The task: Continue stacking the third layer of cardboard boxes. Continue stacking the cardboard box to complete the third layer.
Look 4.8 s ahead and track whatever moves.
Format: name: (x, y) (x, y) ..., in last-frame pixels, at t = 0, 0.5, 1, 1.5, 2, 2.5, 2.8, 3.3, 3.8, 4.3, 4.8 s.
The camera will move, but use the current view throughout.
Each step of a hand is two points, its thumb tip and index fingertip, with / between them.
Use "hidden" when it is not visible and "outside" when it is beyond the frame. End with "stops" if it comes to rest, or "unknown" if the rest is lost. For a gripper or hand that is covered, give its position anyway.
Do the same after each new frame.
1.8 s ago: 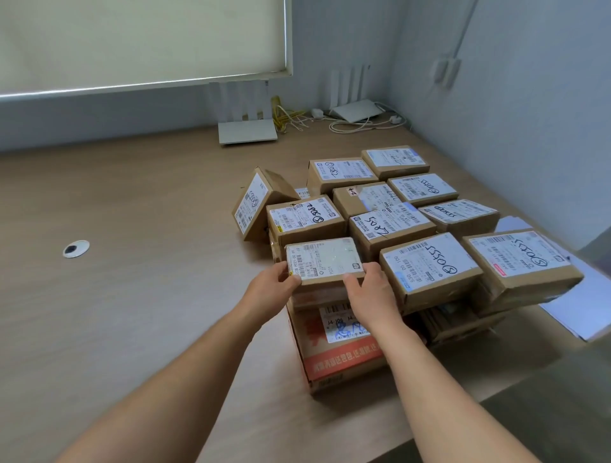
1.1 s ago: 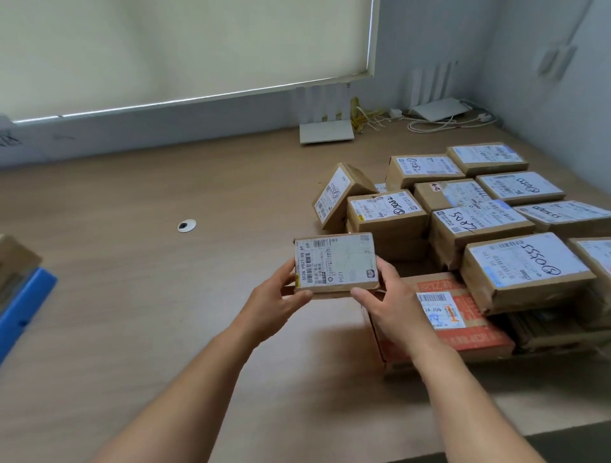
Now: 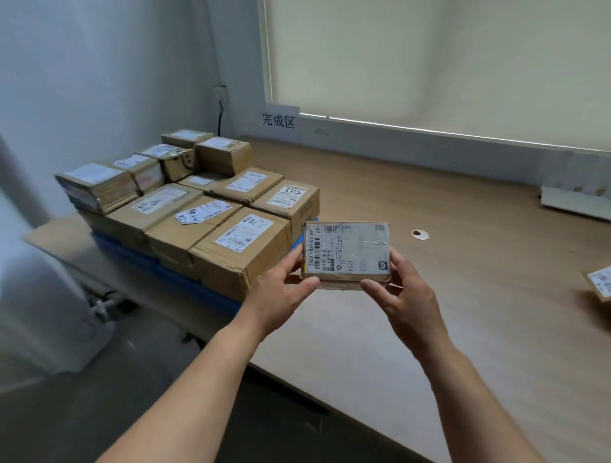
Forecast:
small cardboard box with pale greenish label: (347, 253) (271, 219) (226, 182) (208, 160) (208, 166) (211, 168) (207, 164) stops
left hand: (317, 276)/(307, 235) (234, 233)/(228, 202) (191, 184)/(190, 161) (175, 152)/(184, 140) (177, 154)/(189, 145) (179, 153)/(187, 151) (188, 142)/(197, 134) (221, 160)/(236, 148) (275, 243)/(292, 237) (381, 343)/(401, 311) (530, 369)/(539, 333)
right hand: (363, 283)/(378, 245) (276, 239)/(288, 214) (227, 187)/(236, 177) (202, 158)/(210, 156) (199, 159)/(207, 160) (207, 161)/(215, 160) (209, 157)/(221, 153) (238, 168)/(253, 160) (299, 272)/(320, 253) (400, 382)/(441, 373) (554, 405)/(606, 400)

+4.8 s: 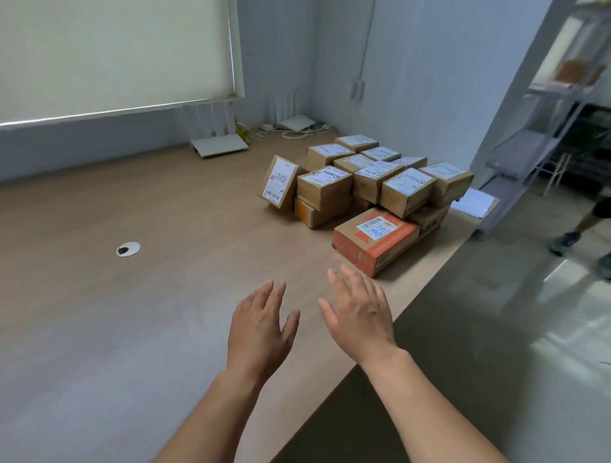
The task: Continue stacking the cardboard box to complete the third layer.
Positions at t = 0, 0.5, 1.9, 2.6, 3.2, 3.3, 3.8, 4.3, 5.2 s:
small cardboard box marked 5082: (325, 185) (325, 185) (324, 192) (315, 199) (256, 236) (240, 252) (100, 424) outside outside
left hand: (297, 303)/(281, 270) (301, 237)/(295, 229) (322, 187)/(311, 183) (322, 210)/(304, 188) (275, 263)/(239, 232) (261, 285)/(215, 256) outside unknown
right hand: (320, 308)/(331, 278) (349, 227)/(352, 218) (348, 183)/(348, 178) (342, 203)/(340, 180) (301, 242)/(289, 202) (290, 259)/(276, 214) (199, 439)/(157, 357) outside unknown

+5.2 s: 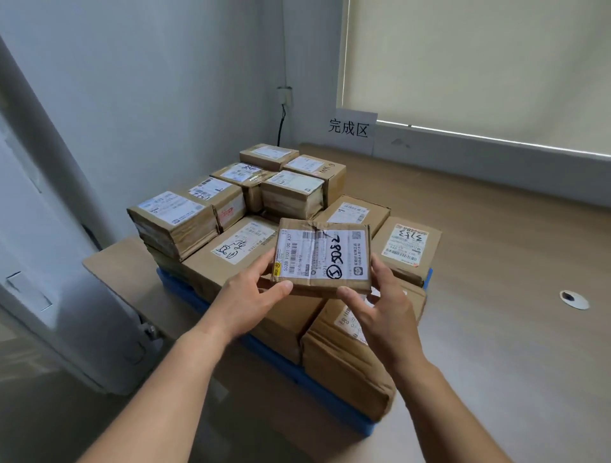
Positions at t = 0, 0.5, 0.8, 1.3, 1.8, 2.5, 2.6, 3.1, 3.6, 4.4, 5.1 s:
small cardboard box marked 5082: (322, 257) (275, 210) (273, 209) stops
left hand: (290, 280)/(281, 238) (238, 210)/(247, 190) (239, 202)/(246, 185) (238, 202)/(244, 184) (235, 200)/(243, 184) (286, 223)/(298, 212) (298, 244)/(309, 231) (535, 434)/(515, 377) outside outside outside
right hand: (336, 287)/(364, 250) (271, 224)/(293, 205) (267, 221)/(285, 209) (271, 214)/(281, 216) (272, 211)/(281, 214) (327, 236)/(339, 221) (342, 262)/(352, 248) (556, 456)/(599, 427) outside outside outside

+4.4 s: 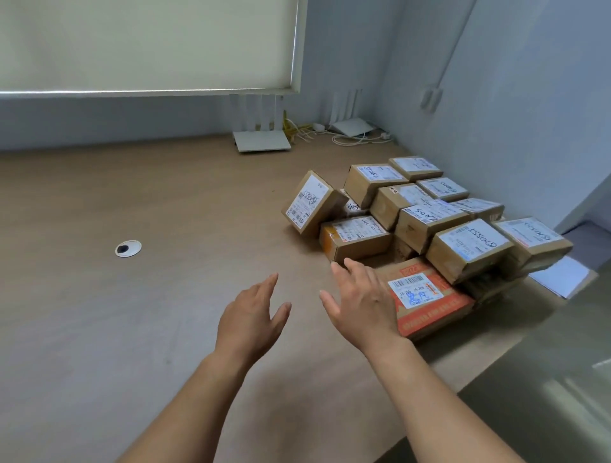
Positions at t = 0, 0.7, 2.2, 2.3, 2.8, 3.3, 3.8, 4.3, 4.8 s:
cardboard box with white label marked 0555: (313, 203) (313, 203) (271, 237) (266, 245) (199, 288) outside hidden hidden hidden
left hand: (287, 295)/(275, 262) (292, 236)/(280, 229) (271, 264)/(264, 231) (265, 274)/(258, 239) (193, 342)/(149, 308) outside unknown
right hand: (325, 302)/(338, 273) (340, 215)/(345, 199) (303, 248)/(303, 220) (299, 256)/(296, 226) (246, 303)/(244, 257) outside/(35, 414) unknown

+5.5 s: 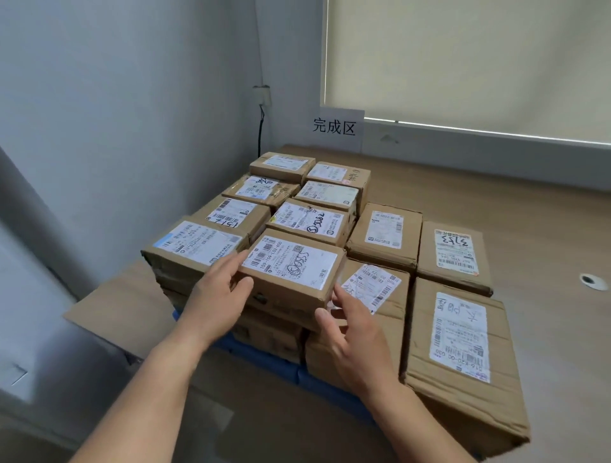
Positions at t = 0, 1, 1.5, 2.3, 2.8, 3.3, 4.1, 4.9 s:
left hand: (249, 271)/(250, 242) (210, 243)/(209, 220) (280, 210)/(277, 224) (302, 188)/(303, 189) (301, 187)/(301, 185) (347, 206)/(352, 190) outside unknown
right hand: (316, 309)/(331, 278) (319, 266)/(339, 256) (332, 230)/(319, 241) (349, 199)/(344, 207) (345, 202)/(339, 213) (391, 225)/(400, 210) outside outside

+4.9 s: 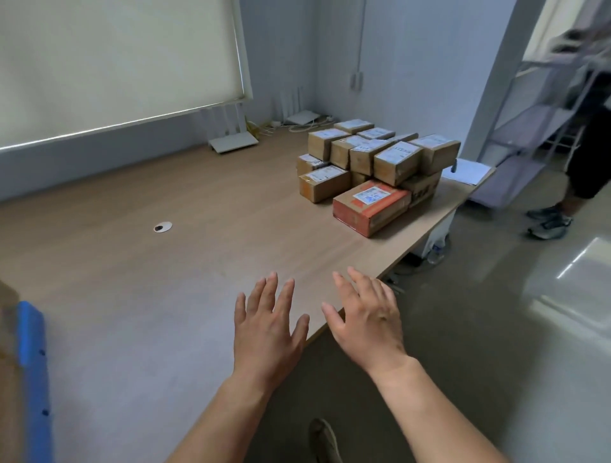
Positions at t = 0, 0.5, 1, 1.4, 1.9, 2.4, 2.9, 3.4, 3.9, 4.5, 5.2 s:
cardboard box with blue-edged label marked 0555: (397, 161) (397, 161) (397, 161) (397, 161) (395, 161) (395, 162) (390, 161) (370, 171) (310, 199) (196, 262) outside
left hand: (306, 313)/(290, 269) (358, 200)/(348, 183) (363, 180)/(352, 170) (389, 164)/(376, 163) (397, 158)/(389, 162) (398, 161)/(389, 158) (397, 164)/(389, 153) (377, 178)/(363, 167) (317, 214)/(297, 196) (202, 289)/(156, 275) outside
right hand: (327, 308)/(339, 280) (373, 211)/(380, 195) (409, 177)/(412, 169) (424, 153)/(425, 150) (417, 148)/(416, 152) (418, 152)/(412, 148) (411, 156)/(407, 149) (393, 168)/(388, 154) (338, 196)/(330, 177) (236, 262)/(224, 233) (40, 282)/(43, 250)

